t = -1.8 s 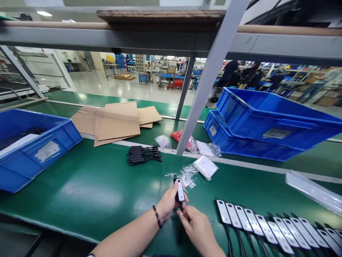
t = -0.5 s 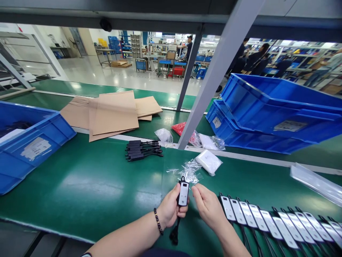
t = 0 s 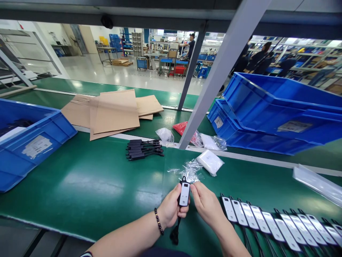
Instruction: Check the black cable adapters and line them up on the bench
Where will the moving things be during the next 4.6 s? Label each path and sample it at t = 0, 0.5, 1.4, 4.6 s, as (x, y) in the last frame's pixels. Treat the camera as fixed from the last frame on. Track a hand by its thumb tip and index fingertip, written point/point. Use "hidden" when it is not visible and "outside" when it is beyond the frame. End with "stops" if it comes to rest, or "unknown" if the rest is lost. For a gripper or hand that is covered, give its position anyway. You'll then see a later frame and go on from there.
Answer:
black cable adapter with silver face: (184, 194) (178, 186) (178, 187) (223, 211)
left hand: (179, 182)/(187, 193) (172, 178)/(181, 188) (173, 179)/(183, 184) outside/(246, 244)
right hand: (192, 186)/(194, 195) (193, 175)/(197, 184) (190, 172)/(192, 174) (223, 242)/(224, 239)

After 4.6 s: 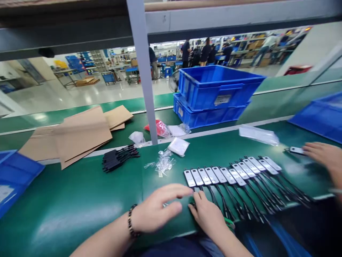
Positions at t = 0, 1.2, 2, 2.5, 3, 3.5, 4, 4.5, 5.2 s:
black cable adapter with silver face: (189, 178) (208, 180) (215, 179) (219, 177) (219, 177) (219, 172) (214, 169) stops
black cable adapter with silver face: hidden hidden hidden hidden hidden hidden hidden (111, 164) (105, 168)
black cable adapter with silver face: hidden (290, 169) (283, 159) (283, 148) (285, 151) (285, 151) hidden hidden hidden
left hand: (174, 201)/(183, 188) (211, 183)/(210, 180) (219, 181)/(214, 177) (223, 180)/(214, 176) (223, 182)/(217, 177) (226, 178)/(221, 171) (177, 181)/(180, 176) (110, 171)/(108, 166) (97, 167)/(100, 170)
right hand: (193, 202)/(194, 199) (255, 180)/(254, 170) (290, 163)/(286, 154) (258, 147)/(255, 144) (260, 162)/(261, 162) (254, 165)/(257, 166) (218, 182)/(218, 179) unknown

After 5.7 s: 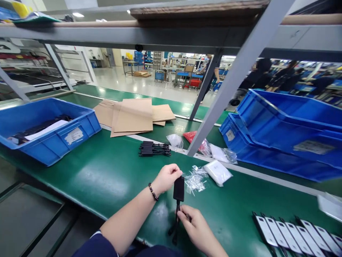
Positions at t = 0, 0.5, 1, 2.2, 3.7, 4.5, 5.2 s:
black cable adapter with silver face: (179, 188) (188, 195) (190, 197) (189, 194) (184, 188) (192, 195) (258, 227)
left hand: (184, 172)/(180, 177) (185, 182)/(195, 193) (186, 185)/(194, 197) (185, 184)/(191, 193) (181, 180)/(188, 189) (187, 189)/(195, 195) (176, 185)/(177, 185)
right hand: (178, 211)/(181, 223) (193, 217)/(196, 218) (199, 194)/(197, 199) (198, 188)/(198, 195) (199, 182)/(200, 191) (192, 214)/(194, 223) (263, 248)/outside

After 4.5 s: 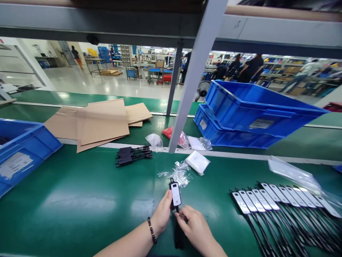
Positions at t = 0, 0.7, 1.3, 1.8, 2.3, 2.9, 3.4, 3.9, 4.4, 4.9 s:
black cable adapter with silver face: (176, 194) (233, 202) (230, 200) stops
black cable adapter with silver face: hidden (126, 163) (124, 163) (149, 209) (174, 192) (170, 196) (170, 196) (167, 193) stops
left hand: (170, 191)/(178, 193) (157, 191)/(160, 190) (119, 168)/(119, 169) (148, 186)/(141, 193) (163, 179)/(169, 180) (166, 185)/(178, 191) (168, 187)/(177, 191) (166, 185)/(175, 190) (164, 184)/(172, 187) (164, 184)/(172, 188)
right hand: (179, 213)/(182, 222) (239, 219)/(248, 231) unknown

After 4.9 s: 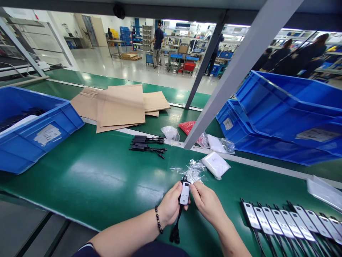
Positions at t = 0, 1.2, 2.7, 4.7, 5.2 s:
black cable adapter with silver face: (185, 193) (174, 181) (175, 181) (245, 213) (245, 213)
black cable adapter with silver face: hidden hidden (139, 150) (157, 177) (183, 180)
left hand: (181, 182)/(188, 188) (172, 176)/(180, 181) (172, 175)/(181, 176) (157, 162)/(155, 168) (177, 169)/(184, 170)
right hand: (192, 187)/(195, 198) (201, 185)/(200, 189) (199, 193)/(197, 195) (182, 207)/(177, 197) (185, 206)/(190, 215)

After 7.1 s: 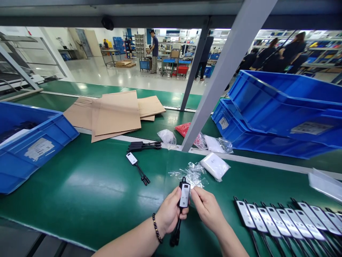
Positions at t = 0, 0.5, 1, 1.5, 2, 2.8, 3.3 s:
black cable adapter with silver face: (185, 195) (177, 187) (187, 197) (232, 213) (241, 217) stops
left hand: (179, 186)/(187, 191) (171, 181)/(182, 183) (181, 193)/(191, 195) (184, 197)/(190, 197) (178, 195)/(181, 196) (141, 155)/(137, 148) (140, 162)/(134, 151)
right hand: (193, 191)/(196, 203) (196, 177)/(201, 178) (190, 216)/(190, 225) (235, 232)/(241, 248) (201, 213)/(199, 211) (208, 184)/(209, 185) (202, 203)/(206, 208)

